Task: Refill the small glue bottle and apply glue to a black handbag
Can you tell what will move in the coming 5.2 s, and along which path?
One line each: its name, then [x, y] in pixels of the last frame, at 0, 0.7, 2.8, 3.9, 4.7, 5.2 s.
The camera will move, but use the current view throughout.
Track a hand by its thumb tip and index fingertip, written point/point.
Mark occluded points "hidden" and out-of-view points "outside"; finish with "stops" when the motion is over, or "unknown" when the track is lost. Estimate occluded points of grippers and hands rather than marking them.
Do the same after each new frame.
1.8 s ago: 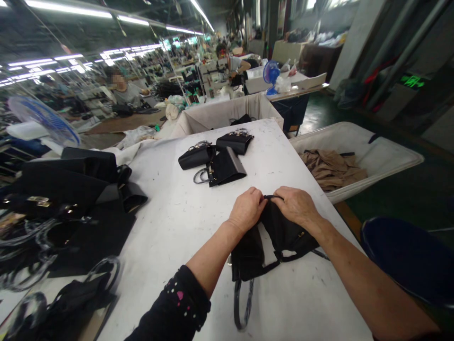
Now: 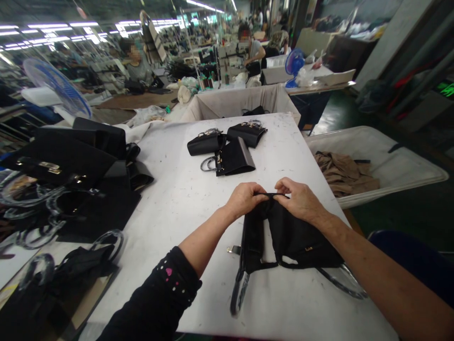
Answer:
black handbag: [285, 234] [284, 233] [275, 224] [266, 229] [269, 220] [265, 219]
left hand: [267, 199]/[267, 198] [268, 197]/[267, 199] [234, 240]/[237, 222] [232, 264]/[243, 265] [231, 229]/[229, 217] [235, 225]/[233, 218]
right hand: [277, 197]/[277, 193] [273, 196]/[276, 198] [296, 223]/[298, 227] [259, 228]/[266, 231] [253, 236]/[252, 234] [256, 214]/[255, 216]

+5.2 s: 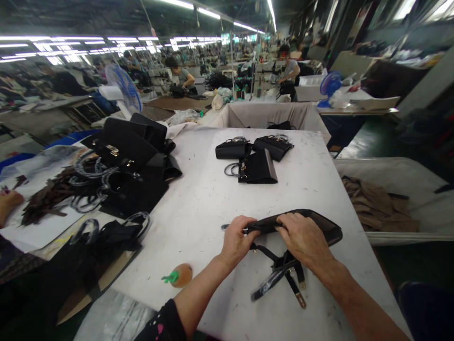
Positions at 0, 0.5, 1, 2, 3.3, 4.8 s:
black handbag: [289, 233] [288, 233] [287, 230] [285, 235] [286, 244] [287, 241]
left hand: [257, 231]/[257, 224] [258, 224]/[259, 222] [258, 222]/[258, 222] [266, 217]/[266, 223] [285, 217]/[285, 223] [270, 205]/[269, 211]
right hand: [281, 226]/[279, 228] [277, 218]/[279, 223] [276, 213]/[280, 214] [300, 212]/[301, 210] [305, 209]/[302, 206] [329, 233]/[334, 222]

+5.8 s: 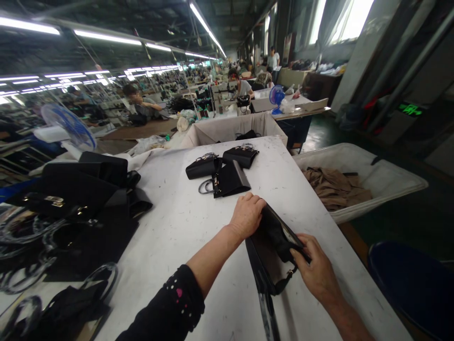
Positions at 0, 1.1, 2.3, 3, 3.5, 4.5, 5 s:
left hand: [260, 215]/[264, 209] [268, 206]/[267, 209] [270, 204]/[266, 205] [270, 202]/[266, 204] [268, 202]/[265, 204] [258, 199]/[257, 201] [258, 199]/[257, 201]
right hand: [295, 248]/[294, 240] [295, 225]/[300, 222] [284, 207]/[288, 213] [281, 206]/[283, 208] [274, 204]/[274, 205] [272, 204]/[275, 209] [266, 201]/[264, 200]

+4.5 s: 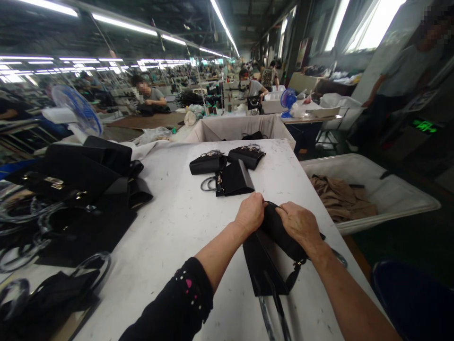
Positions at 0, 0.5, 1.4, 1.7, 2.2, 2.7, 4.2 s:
black handbag: [275, 246] [275, 246] [279, 255] [275, 255] stops
left hand: [265, 203]/[263, 204] [265, 203]/[263, 204] [257, 218]/[259, 215] [258, 217]/[258, 215] [259, 218]/[260, 216] [263, 218]/[260, 219] [266, 213]/[264, 215]
right hand: [279, 209]/[282, 215] [273, 206]/[271, 205] [285, 219]/[283, 216] [270, 217]/[272, 217] [267, 214]/[268, 219] [267, 214]/[268, 217] [270, 212]/[269, 215]

